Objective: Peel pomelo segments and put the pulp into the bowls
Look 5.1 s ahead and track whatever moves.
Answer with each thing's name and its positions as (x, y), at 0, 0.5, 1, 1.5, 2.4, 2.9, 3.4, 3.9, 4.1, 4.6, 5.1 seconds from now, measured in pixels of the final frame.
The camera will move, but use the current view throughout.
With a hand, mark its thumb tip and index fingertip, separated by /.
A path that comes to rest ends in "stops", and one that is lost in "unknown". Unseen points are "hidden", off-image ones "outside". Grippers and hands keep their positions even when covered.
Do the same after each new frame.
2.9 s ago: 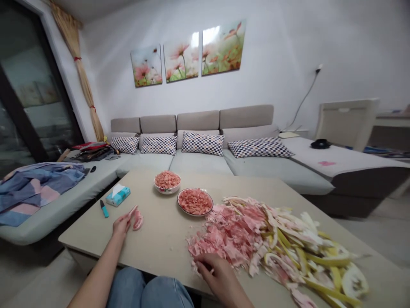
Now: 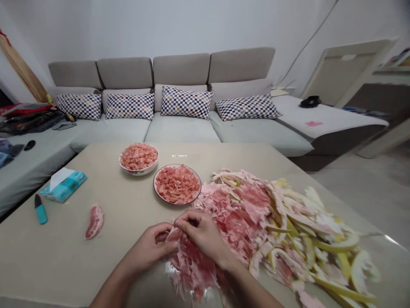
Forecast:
pink pomelo segment: (174, 237) (155, 233) (164, 235) (166, 228) (167, 228) (153, 234) (163, 238) (161, 240) (153, 236) (162, 235) (166, 232)
left hand: (181, 245)/(185, 236) (155, 219)/(162, 214) (163, 228)/(168, 214) (171, 233)/(171, 210) (171, 232)/(163, 210) (156, 222)/(162, 214) (167, 230)/(172, 219) (164, 229)/(173, 224) (156, 224)/(162, 217) (167, 239)/(166, 217) (169, 238)/(170, 227)
right hand: (175, 219)/(177, 228) (188, 207)/(187, 215) (179, 224)/(181, 231) (172, 227)/(170, 227) (175, 231)/(173, 234) (185, 210)/(186, 215) (172, 220)/(181, 238) (180, 215)/(184, 234) (192, 206)/(200, 222) (180, 229)/(195, 229) (183, 218)/(193, 222)

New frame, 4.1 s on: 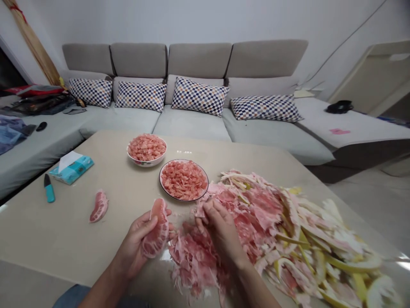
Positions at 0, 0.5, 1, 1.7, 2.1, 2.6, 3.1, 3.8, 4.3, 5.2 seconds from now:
pink pomelo segment: (157, 228) (166, 229) (171, 226) (160, 218) (161, 218) (160, 219) (157, 220) (159, 221) (156, 223) (158, 225)
left hand: (161, 217)/(168, 211) (172, 233)/(172, 211) (174, 233)/(174, 221) (168, 222)/(158, 201) (173, 229)/(159, 198) (161, 215)/(161, 205) (171, 220)/(163, 215) (163, 218)/(158, 211) (174, 231)/(166, 208) (171, 230)/(174, 228)
right hand: (201, 203)/(207, 220) (185, 224)/(201, 226) (189, 215)/(199, 219) (173, 223)/(174, 230) (178, 230)/(176, 234) (177, 230)/(174, 232) (172, 232)/(166, 236) (175, 217)/(172, 225) (183, 213)/(181, 220) (178, 217)/(178, 220)

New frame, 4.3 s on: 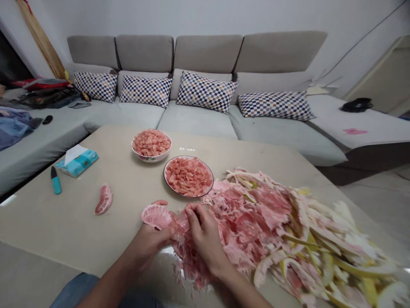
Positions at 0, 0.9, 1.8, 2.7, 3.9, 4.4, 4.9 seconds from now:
pink pomelo segment: (161, 217) (163, 220) (156, 212) (168, 223) (167, 231) (168, 235) (166, 237)
left hand: (179, 226)/(171, 203) (177, 225)/(179, 223) (166, 211)/(171, 209) (176, 226)/(175, 227) (177, 221)/(175, 228) (176, 218)/(176, 228) (175, 215)/(176, 220)
right hand: (189, 209)/(186, 216) (184, 212)/(183, 216) (175, 226)/(169, 217) (178, 216)/(177, 220) (177, 214)/(176, 220) (185, 206)/(185, 212) (201, 195)/(196, 185)

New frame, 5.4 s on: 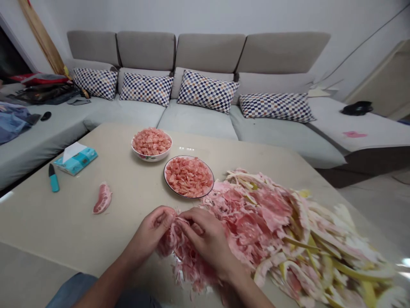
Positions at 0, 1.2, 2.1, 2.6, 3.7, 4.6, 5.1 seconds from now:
pink pomelo segment: (169, 233) (161, 231) (163, 235) (167, 224) (165, 223) (167, 196) (173, 184)
left hand: (174, 214)/(176, 221) (168, 207)/(168, 215) (175, 221)/(173, 219) (178, 228)/(179, 225) (176, 215)/(174, 214) (180, 189)/(178, 194) (181, 166)/(183, 174)
right hand: (180, 221)/(178, 222) (198, 285)/(182, 280) (207, 249)/(199, 252) (173, 222)/(173, 217) (185, 196)/(181, 195) (198, 184)/(195, 181) (199, 188)/(193, 183)

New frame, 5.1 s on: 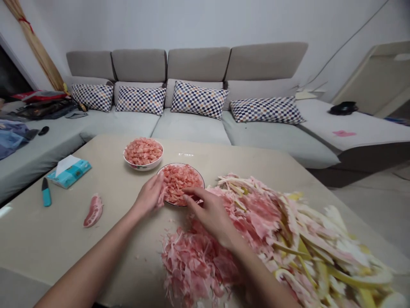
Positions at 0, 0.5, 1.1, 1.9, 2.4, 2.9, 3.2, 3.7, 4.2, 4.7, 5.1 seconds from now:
pink pomelo segment: (160, 193) (153, 228) (158, 225) (161, 224) (159, 223) (159, 221) (158, 220) (156, 219) (158, 216) (160, 218) (162, 221)
left hand: (166, 175)/(171, 183) (147, 199)/(158, 203) (161, 218)/(164, 207) (168, 224)/(171, 222) (167, 223)/(167, 222) (165, 222)/(167, 217) (164, 220)/(165, 214) (162, 220)/(163, 214) (164, 218)/(165, 212) (166, 222)/(165, 213) (166, 224)/(167, 221)
right hand: (185, 197)/(179, 191) (159, 232)/(156, 228) (162, 221)/(158, 222) (170, 220)/(168, 221) (167, 218)/(168, 220) (169, 212)/(170, 216) (170, 209)/(172, 214) (176, 200)/(176, 210) (188, 193)/(184, 187) (177, 205)/(174, 209) (168, 217)/(168, 219)

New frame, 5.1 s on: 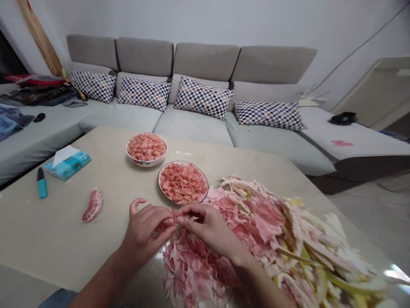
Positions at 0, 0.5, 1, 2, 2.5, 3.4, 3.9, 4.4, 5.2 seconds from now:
pink pomelo segment: (168, 221) (165, 220) (164, 220) (170, 220) (169, 218) (167, 221) (154, 211) (160, 218) (167, 219)
left hand: (172, 224)/(173, 220) (172, 224)/(172, 219) (173, 214)/(171, 217) (174, 224)/(177, 219) (174, 220)/(173, 213) (170, 216)/(169, 214) (164, 209)/(163, 207) (160, 202)/(166, 199) (172, 221)/(172, 211)
right hand: (175, 217)/(175, 219) (185, 204)/(182, 203) (194, 194)/(188, 190) (180, 214)/(180, 218) (197, 193)/(189, 187) (178, 225)/(176, 232) (169, 284)/(165, 298) (173, 256)/(171, 265) (181, 224)/(175, 228)

